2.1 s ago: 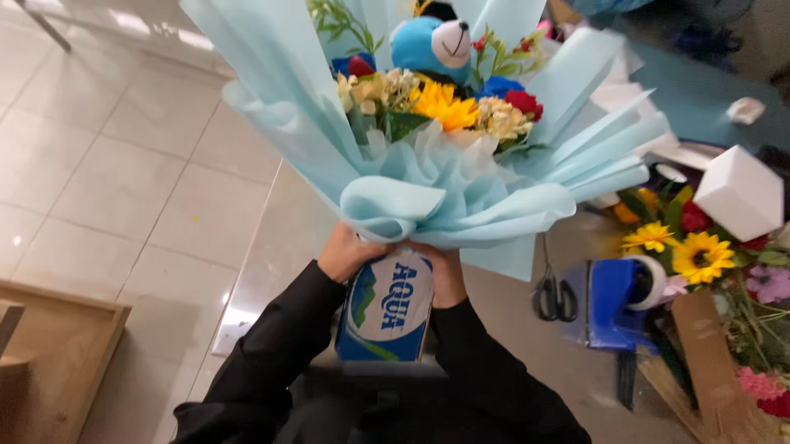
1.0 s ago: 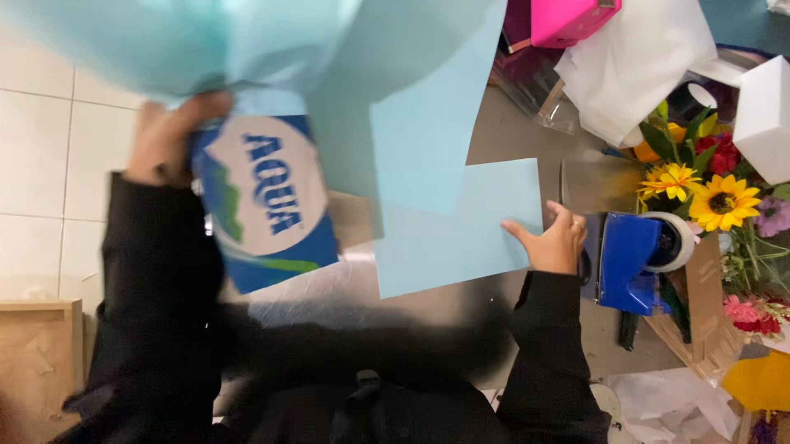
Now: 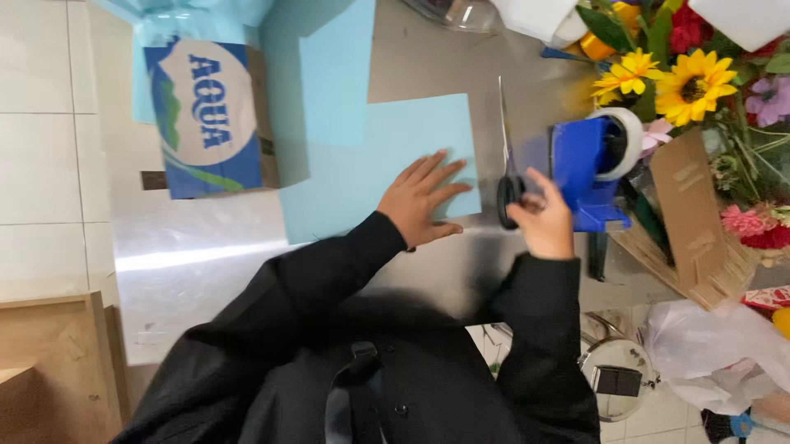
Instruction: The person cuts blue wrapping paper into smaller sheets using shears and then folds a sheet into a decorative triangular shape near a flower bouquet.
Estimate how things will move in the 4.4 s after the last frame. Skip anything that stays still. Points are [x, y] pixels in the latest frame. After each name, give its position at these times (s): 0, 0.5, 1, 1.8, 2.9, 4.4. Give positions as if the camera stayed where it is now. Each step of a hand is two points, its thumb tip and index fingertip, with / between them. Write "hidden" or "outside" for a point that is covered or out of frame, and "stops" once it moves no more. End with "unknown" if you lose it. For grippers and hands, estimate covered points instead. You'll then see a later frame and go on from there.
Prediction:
blue-wrapped flower bouquet with AQUA cardboard base: [204, 68] [204, 68] [204, 68] [204, 68] [204, 68] outside
black-handled shears: [510, 175] [531, 264] [544, 273] [516, 274] [501, 246] hidden
small light blue paper sheet: [377, 170] [377, 170] [377, 170] [382, 165] [378, 171] [359, 167]
large light blue wrapping paper sheet: [321, 74] [321, 74] [321, 74] [321, 74] [321, 74] [309, 41]
left hand: [463, 237]/[472, 189] [476, 181]/[473, 175] [495, 220]/[494, 199] [473, 195]/[475, 169] [476, 185]/[465, 141] [260, 101]/[107, 48]
right hand: [511, 213]/[531, 175] [511, 307]/[535, 266] [517, 320]/[541, 277] [488, 319]/[535, 282] [485, 276]/[525, 255] outside

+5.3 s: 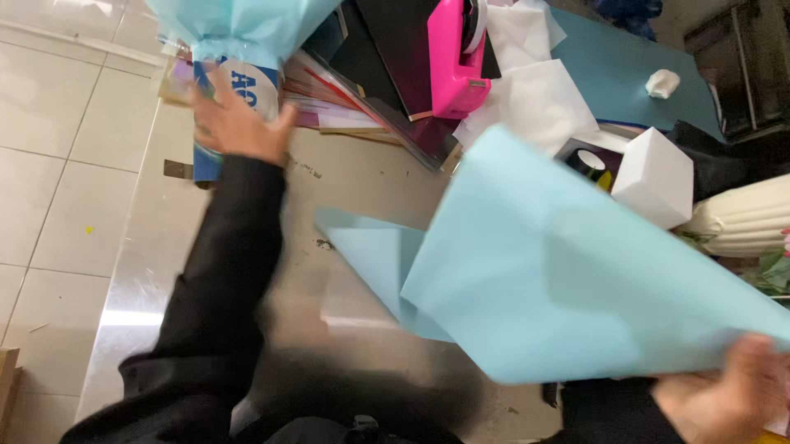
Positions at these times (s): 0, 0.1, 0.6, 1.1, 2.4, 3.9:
large light blue wrapping paper sheet: [501, 255] [528, 271] [405, 253] [402, 253] [410, 263] [443, 282]
left hand: [299, 117]/[219, 71] [360, 162]/[334, 134] [462, 337]/[453, 291] [444, 319]/[439, 298] [437, 336]/[439, 310] [247, 258]/[252, 250]

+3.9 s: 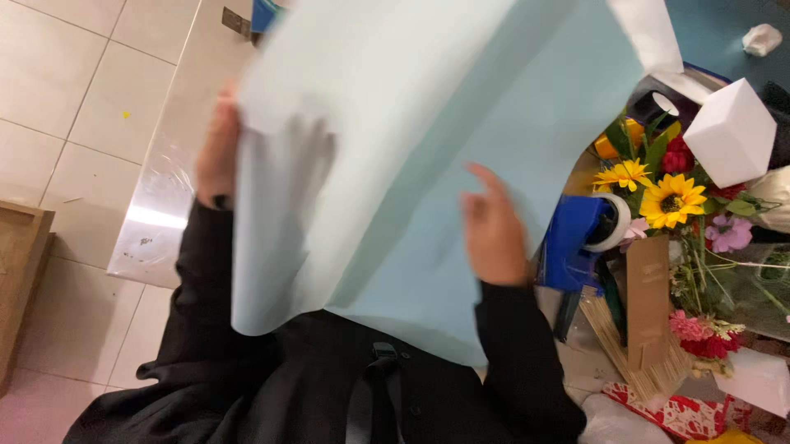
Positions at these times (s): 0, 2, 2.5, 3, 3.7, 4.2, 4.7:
blue-wrapped flower bouquet with AQUA cardboard base: [265, 15] outside outside outside outside stops
large light blue wrapping paper sheet: [475, 210] [455, 176] [455, 176] [455, 176] [457, 182] [447, 176] [528, 191]
large light blue wrapping paper sheet: [358, 123] [772, 5] outside outside outside stops
left hand: [296, 121]/[302, 115] [383, 27]/outside [276, 15]/outside outside [388, 109]/[379, 109] [398, 118]/[384, 130] [460, 178]/[456, 103]
right hand: [476, 194]/[480, 171] outside outside outside [575, 103]/[613, 101] [520, 189]/[526, 200] [711, 207]/[707, 173]

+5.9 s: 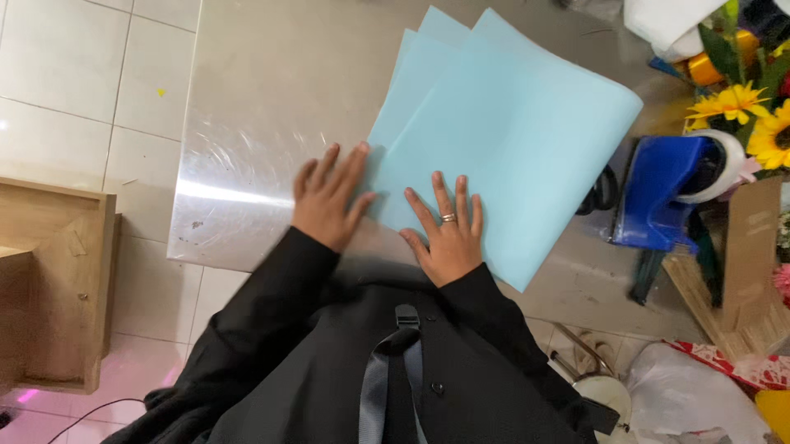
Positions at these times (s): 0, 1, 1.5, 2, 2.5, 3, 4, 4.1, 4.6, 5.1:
large light blue wrapping paper sheet: [506, 148] [478, 147] [470, 149] [466, 150] [458, 140] stops
left hand: [377, 200]/[369, 156] [350, 222]/[358, 172] [350, 228]/[367, 196] [345, 229]/[344, 224] [342, 237]/[340, 232] [396, 197]/[408, 160] [401, 201]/[412, 162] [400, 200]/[410, 162] [515, 206]/[521, 166] [514, 205]/[534, 177]
right hand: [402, 236]/[406, 195] [382, 249]/[367, 225] [384, 252]/[365, 235] [386, 240]/[365, 232] [386, 247]/[368, 237] [419, 271]/[413, 249] [487, 167]/[509, 133] [509, 156]/[533, 122] [530, 137]/[555, 105] [525, 152]/[555, 123]

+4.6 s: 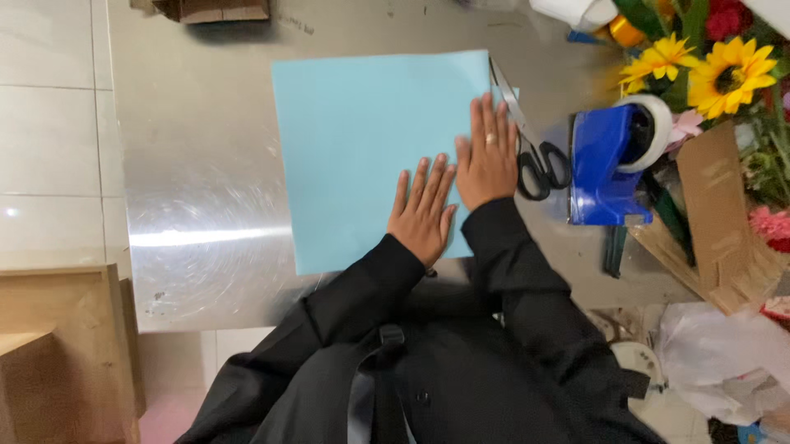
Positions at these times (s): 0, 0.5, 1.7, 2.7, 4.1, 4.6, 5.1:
black-handled shears: [528, 142] [528, 142] [568, 221] [516, 293] [491, 246] [483, 196] [589, 28]
large light blue wrapping paper sheet: [383, 158] [383, 158] [377, 165] [374, 167] [362, 171] [359, 164] [362, 165]
left hand: [460, 208]/[455, 169] [459, 207]/[471, 177] [486, 253]/[480, 188] [486, 234]/[468, 174] [482, 221]/[465, 169] [484, 228]/[462, 169] [497, 250]/[462, 168]
right hand: [463, 135]/[478, 99] [464, 149]/[485, 115] [566, 234]/[555, 241] [506, 323]/[538, 307] [495, 284]/[515, 261] [479, 225]/[499, 203] [585, 73]/[605, 82]

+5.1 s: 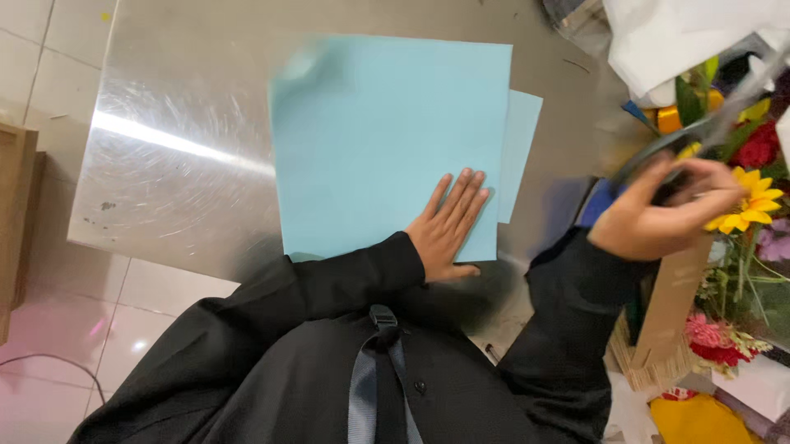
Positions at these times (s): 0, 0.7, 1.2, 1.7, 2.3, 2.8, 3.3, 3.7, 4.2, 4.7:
black-handled shears: [704, 133] [545, 225] [558, 298] stops
large light blue wrapping paper sheet: [389, 150] [432, 156] [472, 206] [450, 210] [576, 201] [568, 202] [562, 189] [558, 176] [396, 118] [386, 114]
left hand: [487, 283]/[489, 196] [480, 226]/[480, 217] [513, 303]/[537, 296] [404, 194]/[404, 174] [480, 222]/[490, 192] [474, 215]/[475, 204] [468, 207]/[469, 192] [461, 200]/[453, 187] [374, 114]/[351, 109] [434, 161]/[432, 143]
right hand: [662, 166]/[671, 180] [522, 248]/[546, 247] [477, 278]/[523, 240] [525, 262]/[526, 199] [485, 240]/[569, 206] [487, 225]/[556, 197] [482, 224]/[544, 199] [476, 219]/[539, 193] [402, 220]/[411, 182] [394, 226]/[406, 189]

